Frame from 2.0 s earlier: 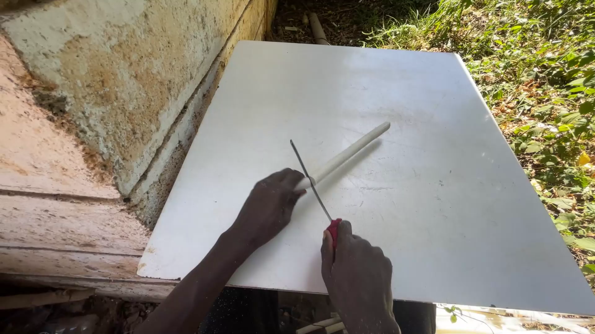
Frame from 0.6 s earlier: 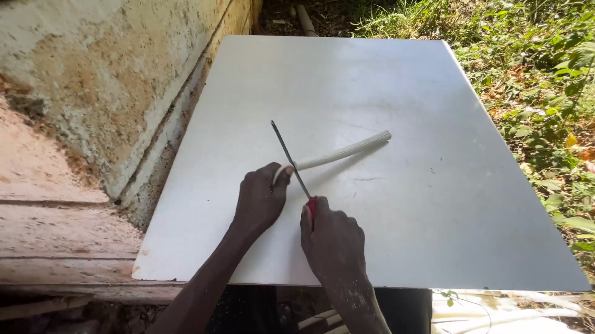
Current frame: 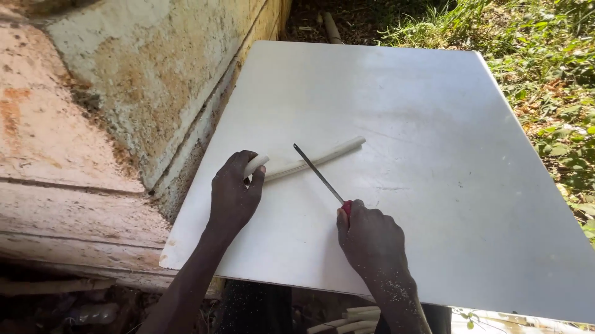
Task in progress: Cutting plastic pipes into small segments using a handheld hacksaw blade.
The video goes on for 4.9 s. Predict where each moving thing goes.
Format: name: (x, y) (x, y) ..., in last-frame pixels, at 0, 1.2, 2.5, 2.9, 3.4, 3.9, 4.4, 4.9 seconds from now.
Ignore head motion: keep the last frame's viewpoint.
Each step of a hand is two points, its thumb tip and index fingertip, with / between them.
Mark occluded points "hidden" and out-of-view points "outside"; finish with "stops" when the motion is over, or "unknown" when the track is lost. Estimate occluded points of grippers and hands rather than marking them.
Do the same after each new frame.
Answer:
hacksaw blade with red cloth grip: (326, 184) (327, 183) (289, 166) (282, 156) (286, 160) (301, 190) (293, 171) (324, 214)
long white plastic pipe: (311, 162) (307, 158) (295, 157) (287, 153) (292, 155) (287, 155) (293, 162) (330, 203)
left hand: (260, 168)/(261, 164) (283, 170)/(280, 159) (280, 170)/(283, 167) (279, 169)/(280, 166) (282, 173)/(283, 168) (282, 173)/(283, 168) (286, 175)/(285, 168) (305, 203)/(307, 194)
right hand: (344, 212)/(354, 226) (347, 212)/(356, 230) (302, 187)/(311, 203) (296, 178)/(302, 194) (301, 185)/(308, 202) (318, 218)/(325, 232) (304, 194)/(311, 211) (335, 249)/(345, 266)

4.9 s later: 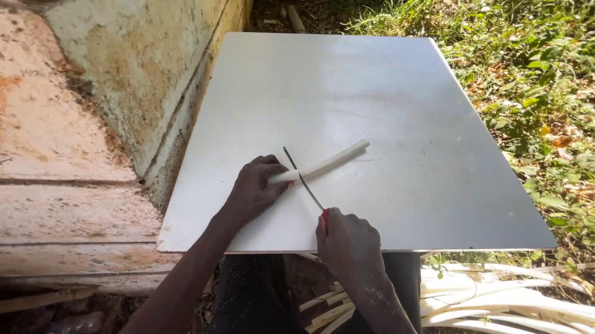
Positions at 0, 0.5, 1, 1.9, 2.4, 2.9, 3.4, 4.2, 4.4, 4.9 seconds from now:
hacksaw blade with red cloth grip: (310, 191) (315, 191) (235, 152) (346, 208) (325, 173) (314, 164) (301, 168) (309, 161) (312, 148) (324, 139)
long white plastic pipe: (321, 168) (360, 165) (360, 165) (360, 165) (344, 128) (374, 89) (363, 80) (365, 105) (371, 104) (357, 85)
short white pipe segment: hidden (276, 155) (420, 201) hidden hidden hidden hidden hidden hidden hidden
left hand: (291, 182)/(292, 175) (286, 153)/(289, 143) (426, 212)/(435, 204) (318, 222)/(306, 196) (296, 164)/(291, 162) (264, 119)/(263, 101) (236, 124)/(270, 131) (252, 121)/(274, 133) (260, 122)/(277, 132) (245, 107)/(262, 114)
right hand: (323, 220)/(332, 235) (332, 222)/(341, 231) (342, 233)/(349, 238) (362, 238)/(369, 245) (340, 206)/(346, 222) (329, 194)/(326, 218) (315, 198)/(312, 220) (314, 198)/(319, 205) (319, 187)/(322, 194) (334, 181)/(324, 198)

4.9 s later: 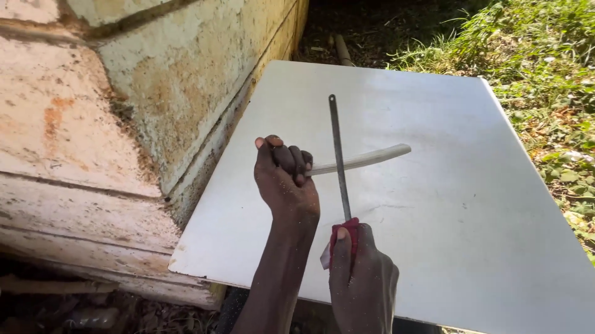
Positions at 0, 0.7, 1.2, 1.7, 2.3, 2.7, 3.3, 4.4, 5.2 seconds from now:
hacksaw blade with red cloth grip: (342, 181) (332, 184) (329, 186) (322, 204) (331, 209) (344, 186) (357, 157) (354, 175) (349, 177)
long white plastic pipe: (351, 163) (349, 172) (340, 168) (333, 166) (345, 176) (357, 178) (362, 167) (392, 184) (377, 190)
left hand: (263, 138)/(279, 147) (264, 135)/(290, 153) (266, 134)/(289, 153) (255, 128)/(279, 145) (272, 132)/(294, 150) (286, 139)/(310, 158) (305, 140)/(319, 145) (353, 199)/(339, 200) (349, 197)/(340, 199)
right hand: (347, 231)/(334, 246) (336, 231)/(338, 244) (332, 229)/(325, 241) (328, 249)/(320, 264) (337, 254)/(324, 267) (350, 229)/(337, 243) (361, 207)/(348, 218) (359, 217)/(367, 223) (356, 211)/(357, 223)

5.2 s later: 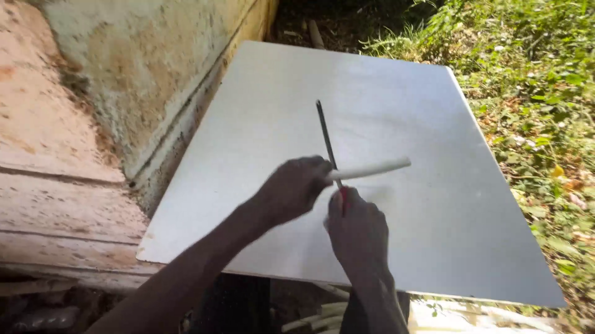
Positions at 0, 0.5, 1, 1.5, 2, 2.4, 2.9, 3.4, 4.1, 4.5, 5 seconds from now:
hacksaw blade with red cloth grip: (333, 161) (327, 181) (323, 190) (318, 191) (322, 177) (315, 192) (312, 182) (306, 194) (308, 195) (315, 191) (393, 186)
long white plastic pipe: (363, 172) (354, 161) (334, 153) (329, 148) (347, 172) (321, 167) (338, 176) (317, 158) (317, 156) (320, 171) (304, 180)
short white pipe segment: hidden hidden hidden hidden hidden hidden hidden hidden hidden (291, 161) (287, 192)
left hand: (333, 182)/(324, 183) (318, 178)/(305, 179) (308, 161)/(294, 177) (301, 158)/(286, 182) (320, 176)/(309, 203) (302, 189)/(288, 186) (311, 195)/(302, 196) (290, 173)/(281, 175) (285, 168)/(279, 173) (294, 161)/(293, 165) (303, 191)/(282, 183)
right hand: (339, 195)/(340, 207) (336, 217)/(341, 222) (331, 230)/(336, 232) (330, 228)/(335, 237) (331, 213)/(335, 216) (333, 224)/(339, 235) (324, 215)/(334, 225) (318, 228)/(322, 232) (320, 227)/(328, 236) (330, 224)/(338, 238) (396, 221)/(377, 241)

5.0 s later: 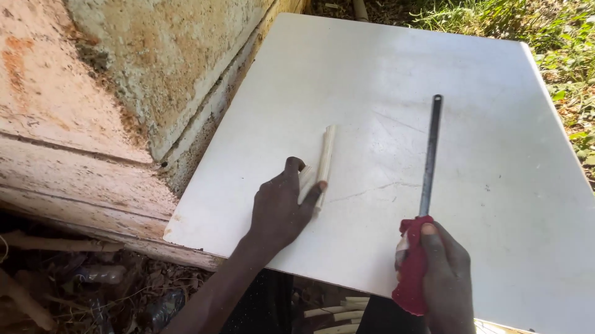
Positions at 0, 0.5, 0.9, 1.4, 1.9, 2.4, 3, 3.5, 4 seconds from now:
hacksaw blade with red cloth grip: (428, 184) (443, 187) (573, 133) (518, 166) (531, 161) (443, 153) (415, 155) (347, 237) (308, 261)
long white plastic pipe: (324, 169) (338, 158) (368, 91) (360, 87) (376, 80) (432, 167) (401, 172) (281, 190) (251, 182)
short white pipe segment: (305, 181) (330, 133) (345, 102) (334, 106) (353, 97) (400, 189) (377, 201) (262, 215) (235, 213)
left hand: (322, 182)/(301, 170) (316, 175)/(318, 168) (350, 109)/(350, 102) (340, 108)/(339, 116) (358, 109)/(361, 115) (453, 202)/(426, 217) (418, 201)/(412, 218) (294, 209)/(299, 231) (262, 202)/(268, 228)
right hand: (428, 225)/(402, 244) (443, 235)/(415, 262) (559, 185)/(502, 184) (532, 196)/(507, 206) (530, 205)/(497, 207) (446, 195)/(456, 180) (387, 240)/(415, 194) (363, 304)/(356, 284) (333, 329)/(325, 280)

